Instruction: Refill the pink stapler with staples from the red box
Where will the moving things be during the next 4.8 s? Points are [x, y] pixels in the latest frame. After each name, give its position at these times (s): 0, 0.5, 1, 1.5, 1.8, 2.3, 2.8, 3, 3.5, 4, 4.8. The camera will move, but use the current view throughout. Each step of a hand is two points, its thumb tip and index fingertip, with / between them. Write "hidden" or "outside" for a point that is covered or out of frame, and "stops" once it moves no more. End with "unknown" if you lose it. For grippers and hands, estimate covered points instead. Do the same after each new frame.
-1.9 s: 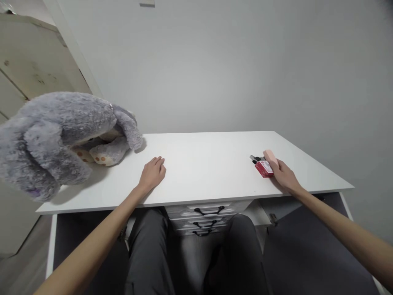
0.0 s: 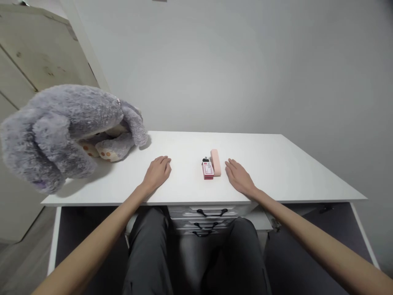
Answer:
red staple box: [208, 174] [208, 174] [194, 172] [155, 161] [152, 159] [147, 159] [153, 161] stops
red staple box: [208, 170] [208, 170] [194, 169] [155, 158] [153, 156] [156, 156] [160, 157] stops
red staple box: [208, 168] [208, 168] [194, 166] [155, 156] [152, 154] [157, 152] [166, 151] stops
black binder clips: [206, 160] [206, 160] [206, 160] [206, 160] [206, 160] [206, 160] [206, 160] [206, 160] [206, 160] [206, 160] [170, 149]
left hand: [168, 165]/[172, 161] [208, 181]/[200, 159] [196, 177]/[188, 158] [159, 164]/[149, 155] [158, 162]/[146, 155] [161, 160]/[149, 154] [165, 162]/[155, 153] [164, 162]/[153, 153] [183, 169]/[184, 157] [203, 167]/[207, 154] [181, 158]/[178, 144]

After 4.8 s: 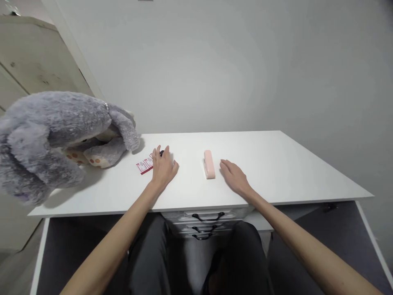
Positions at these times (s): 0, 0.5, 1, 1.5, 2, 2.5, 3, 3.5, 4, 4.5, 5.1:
pink stapler: [209, 164] [207, 162] [202, 166] [203, 167] [206, 166] [208, 165] [208, 165] [208, 165] [206, 165] [206, 161] [186, 155]
left hand: [175, 162]/[171, 147] [183, 164]/[186, 161] [196, 169]/[196, 166] [198, 171]/[197, 171] [205, 173]/[204, 170] [202, 168]/[206, 168] [204, 172]/[207, 174] [201, 170]/[202, 170] [184, 157]/[181, 160] [193, 162]/[192, 169] [192, 166]/[191, 174]
right hand: [221, 165]/[219, 161] [203, 168]/[205, 159] [198, 171]/[199, 166] [199, 171]/[199, 167] [204, 165]/[203, 163] [206, 164]/[203, 163] [205, 165]/[203, 167] [205, 165]/[203, 167] [204, 165]/[203, 162] [206, 163]/[205, 151] [187, 158]/[188, 147]

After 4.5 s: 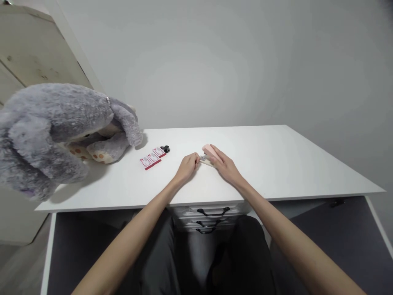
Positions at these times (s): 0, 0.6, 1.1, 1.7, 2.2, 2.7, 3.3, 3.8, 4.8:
pink stapler: [211, 155] [191, 150] [171, 142] stops
red staple box: [147, 162] [147, 162] [147, 162] [147, 162] [147, 162] [147, 162] [145, 165] [153, 167] [199, 146]
right hand: [211, 157]/[210, 145] [191, 152]/[192, 141] [180, 140]/[178, 139] [191, 149]/[189, 150] [178, 169]/[180, 161] [182, 165]/[184, 163] [202, 177]/[203, 175] [202, 174]/[203, 173] [204, 149]/[201, 151]

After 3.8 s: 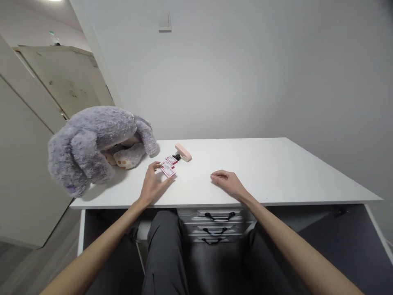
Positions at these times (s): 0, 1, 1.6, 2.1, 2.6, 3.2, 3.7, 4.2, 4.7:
red staple box: [168, 171] [208, 153] [206, 151] [205, 151] [206, 152] stops
left hand: [172, 177]/[160, 163] [213, 160]/[203, 146] [205, 148]/[200, 147] [200, 145]/[199, 148] [206, 150]/[198, 149] [208, 153]/[202, 147] [208, 153]/[202, 147] [208, 152]/[202, 147] [208, 154]/[206, 148]
right hand: [211, 177]/[211, 177] [212, 156]/[210, 158] [215, 153]/[210, 155] [219, 150]/[215, 151] [217, 150]/[216, 150] [213, 154]/[214, 152] [218, 148]/[216, 147] [216, 149]/[213, 151] [215, 150]/[212, 151]

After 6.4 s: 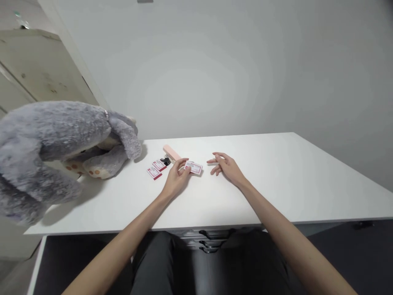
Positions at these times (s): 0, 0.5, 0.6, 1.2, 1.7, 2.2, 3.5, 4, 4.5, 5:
red staple box: [194, 168] [139, 178] [140, 178] [147, 178] stops
left hand: [192, 167]/[188, 160] [142, 175]/[142, 170] [141, 175]/[141, 170] [191, 174]/[194, 166] [213, 170]/[217, 166] [209, 168]/[213, 167] [210, 169]/[212, 167] [210, 169]/[213, 167] [203, 163]/[205, 155] [168, 151]/[168, 142]
right hand: [215, 154]/[212, 155] [215, 156]/[213, 157] [215, 156]/[213, 158] [211, 159]/[211, 165] [207, 164]/[206, 168] stops

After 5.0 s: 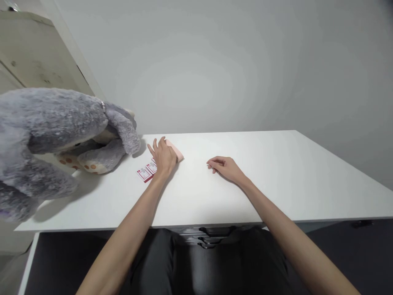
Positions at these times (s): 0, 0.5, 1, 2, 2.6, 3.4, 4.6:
pink stapler: [176, 151] [191, 155] [209, 158] [212, 160] [214, 161] [219, 164] [216, 166]
left hand: [168, 146]/[167, 137] [183, 150]/[187, 143] [206, 162]/[201, 147] [210, 165]/[204, 167] [216, 170]/[210, 168] [212, 170]/[212, 164] [190, 165]/[183, 155]
right hand: [209, 163]/[208, 165] [210, 160]/[210, 160] [208, 162]/[211, 155] [210, 160]/[209, 159] [216, 153]/[211, 154] [236, 147]/[239, 148] [240, 158]/[241, 154]

